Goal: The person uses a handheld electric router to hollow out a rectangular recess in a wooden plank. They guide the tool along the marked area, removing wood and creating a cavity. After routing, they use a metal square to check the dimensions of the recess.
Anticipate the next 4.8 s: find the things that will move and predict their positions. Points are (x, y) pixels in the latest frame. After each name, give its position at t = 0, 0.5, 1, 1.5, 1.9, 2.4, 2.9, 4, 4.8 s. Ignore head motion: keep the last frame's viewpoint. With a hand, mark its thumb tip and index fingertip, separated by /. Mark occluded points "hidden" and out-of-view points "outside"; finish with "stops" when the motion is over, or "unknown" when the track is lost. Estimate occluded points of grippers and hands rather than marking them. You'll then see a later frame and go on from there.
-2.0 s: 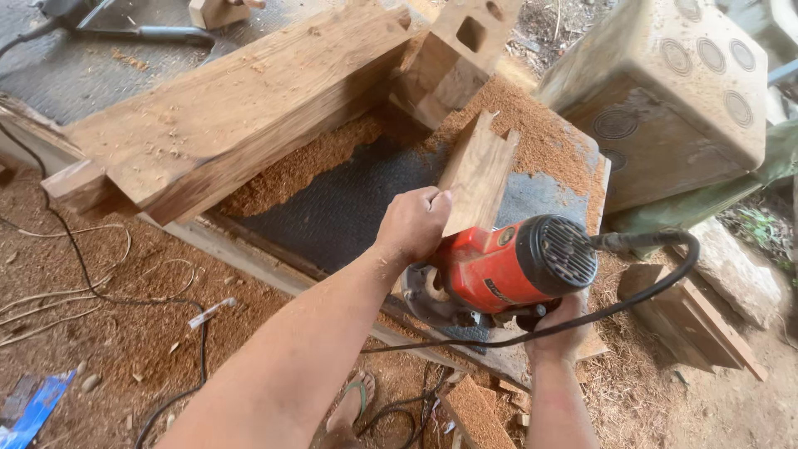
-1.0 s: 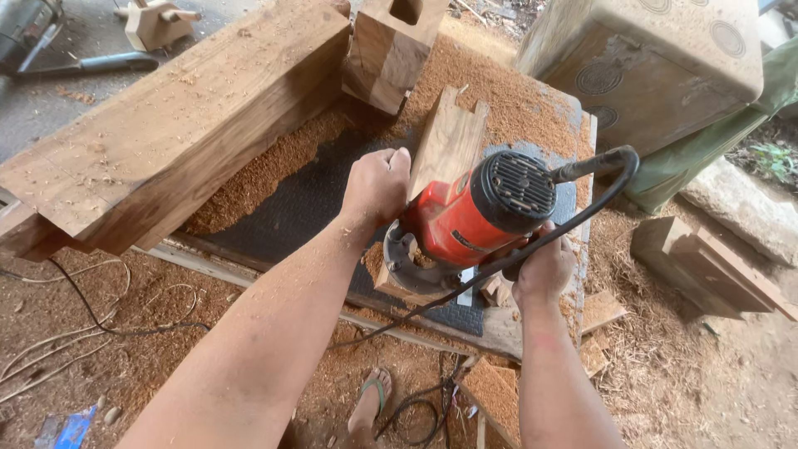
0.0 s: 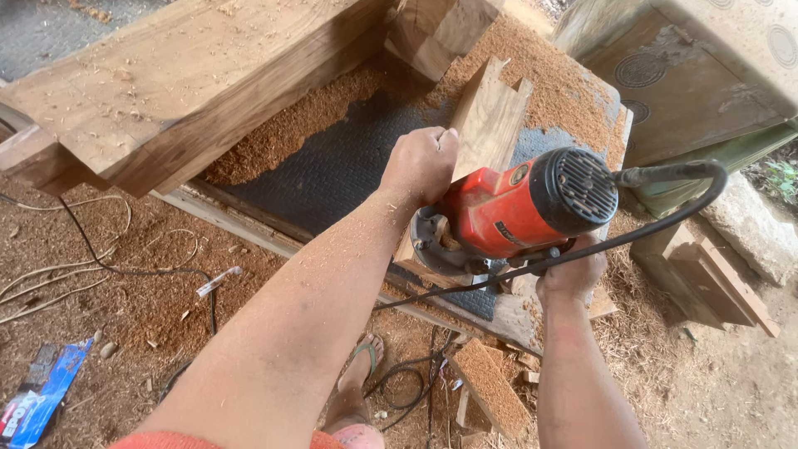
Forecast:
red and black electric router: (521, 210) (518, 216) (526, 215) (523, 215) (522, 217) (519, 228) (513, 219) (481, 226) (475, 207)
left hand: (449, 133)/(446, 155) (446, 138)/(444, 160) (451, 136)/(448, 160) (453, 139)/(452, 160) (452, 139)/(453, 162) (449, 148)/(449, 171) (445, 150)/(437, 170) (508, 325)/(479, 287) (411, 239)/(382, 237)
right hand: (582, 227)/(571, 230) (577, 229)/(569, 231) (580, 227)/(567, 223) (569, 226)/(558, 219) (574, 224)/(563, 217) (577, 231)/(564, 220) (571, 217)/(559, 222) (543, 200)/(532, 216) (533, 191)/(523, 198)

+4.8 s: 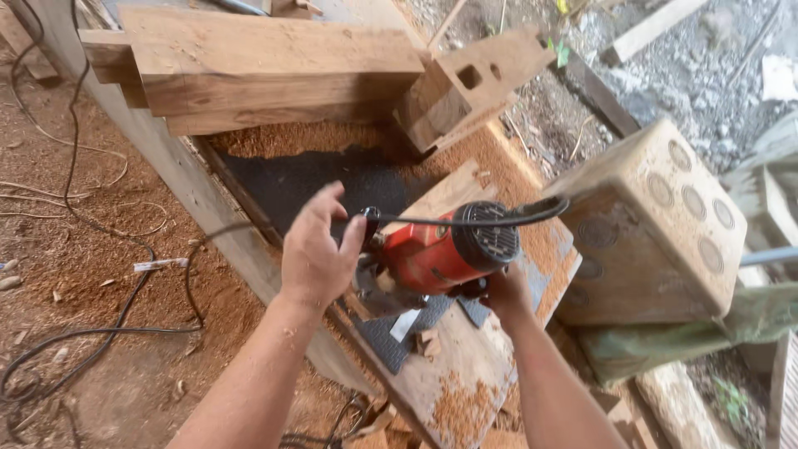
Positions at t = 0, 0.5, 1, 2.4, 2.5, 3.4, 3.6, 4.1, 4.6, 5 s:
red and black electric router: (436, 254) (427, 222) (431, 246) (417, 237) stops
left hand: (359, 215)/(336, 203) (396, 291)/(383, 300) (397, 335)/(337, 312) (349, 262)/(361, 272) (347, 262)/(361, 273) (349, 266)/(365, 274) stops
right hand: (490, 256)/(481, 263) (490, 215)/(478, 231) (484, 219)/(476, 229) (459, 185)/(451, 207) (455, 185)/(449, 206) stops

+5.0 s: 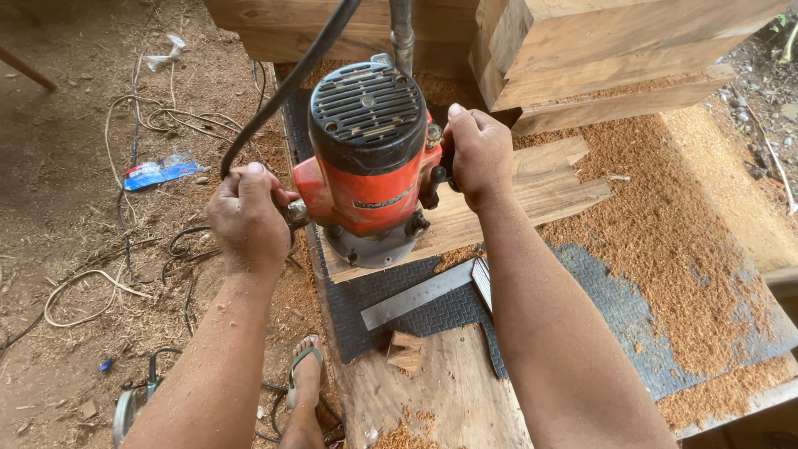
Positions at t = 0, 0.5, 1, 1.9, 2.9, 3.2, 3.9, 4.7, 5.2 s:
red and black electric router: (369, 166) (369, 178) (369, 170) (365, 162) (367, 168) (366, 171) (375, 183) (377, 172) (376, 175)

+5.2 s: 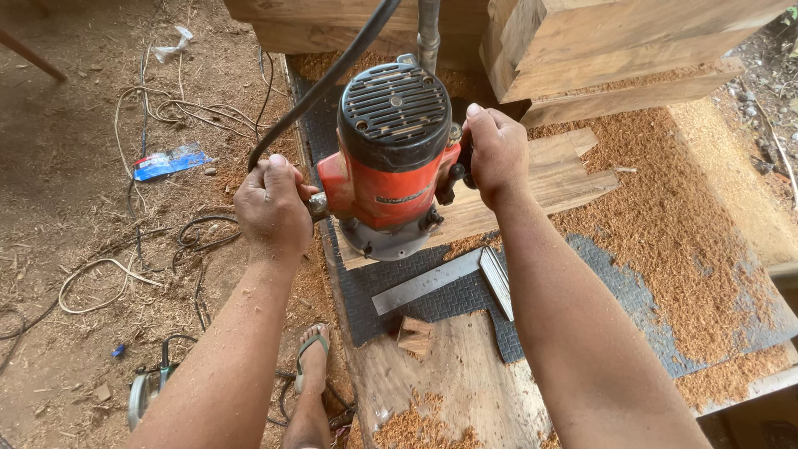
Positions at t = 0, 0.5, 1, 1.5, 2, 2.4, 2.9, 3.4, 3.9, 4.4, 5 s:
red and black electric router: (393, 163) (393, 172) (391, 165) (390, 184) (393, 167) (390, 161) (394, 161) (395, 158) (397, 178) (399, 148) (400, 152)
left hand: (272, 155)/(297, 181) (273, 159)/(299, 186) (272, 153)/(296, 178) (276, 169)/(299, 193) (277, 163)/(301, 190) (272, 151)/(299, 177) (273, 151)/(298, 176) (276, 152)/(301, 177) (284, 168)/(307, 192) (277, 142)/(304, 170) (275, 147)/(303, 173)

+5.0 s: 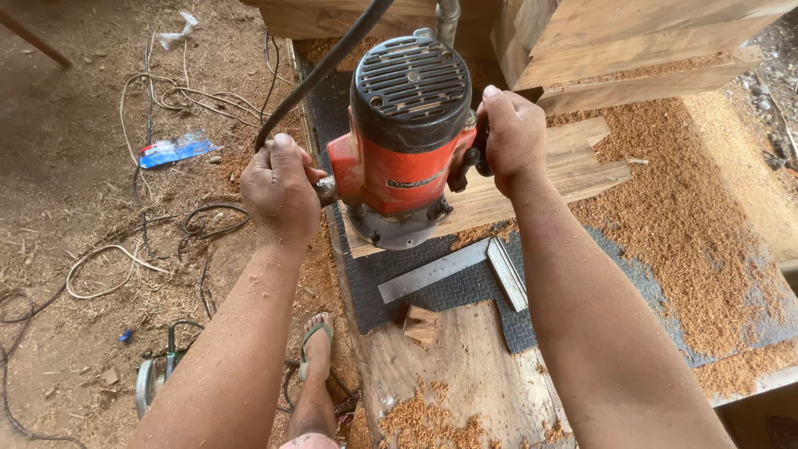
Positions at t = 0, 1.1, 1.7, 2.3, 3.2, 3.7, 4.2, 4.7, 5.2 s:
red and black electric router: (407, 142) (406, 183) (408, 143) (405, 142) (402, 143) (401, 146) (412, 175) (409, 150) (406, 151)
left hand: (277, 135)/(306, 163) (288, 166)/(314, 194) (278, 132)/(307, 162) (274, 136)/(303, 164) (275, 137)/(303, 163) (276, 141)/(304, 169) (298, 167)/(318, 192) (280, 139)/(311, 168) (278, 144)/(308, 173)
right hand: (493, 90)/(483, 123) (491, 124)/(478, 147) (500, 90)/(487, 122) (495, 91)/(484, 122) (494, 94)/(482, 126) (492, 95)/(481, 127) (494, 122)/(483, 145) (500, 95)/(488, 126) (495, 98)/(482, 128)

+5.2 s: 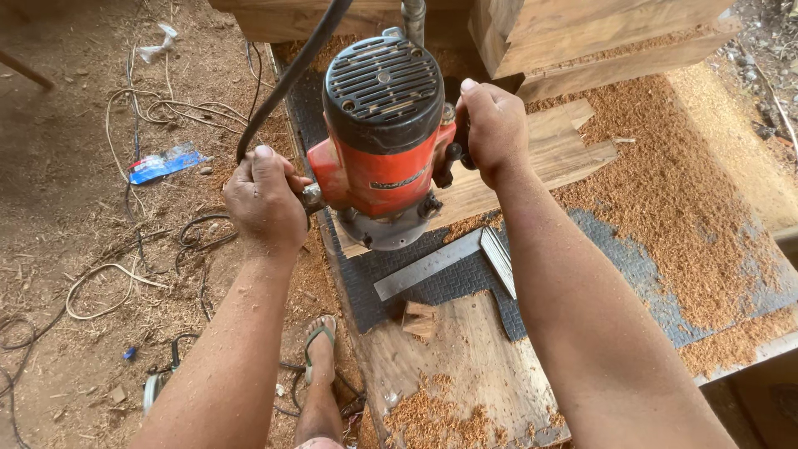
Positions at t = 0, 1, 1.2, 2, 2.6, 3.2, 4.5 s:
red and black electric router: (385, 145) (386, 154) (389, 157) (394, 144) (394, 141) (394, 143) (395, 169)
left hand: (256, 146)/(288, 174) (264, 153)/(295, 180) (264, 158)/(294, 181) (260, 145)/(291, 173) (259, 149)/(291, 174) (262, 151)/(291, 175) (271, 161)/(302, 183)
right hand: (470, 84)/(460, 116) (468, 88)/(465, 122) (473, 91)/(468, 122) (475, 81)/(462, 106) (475, 86)/(466, 113) (475, 88)/(465, 113) (472, 101)/(461, 122)

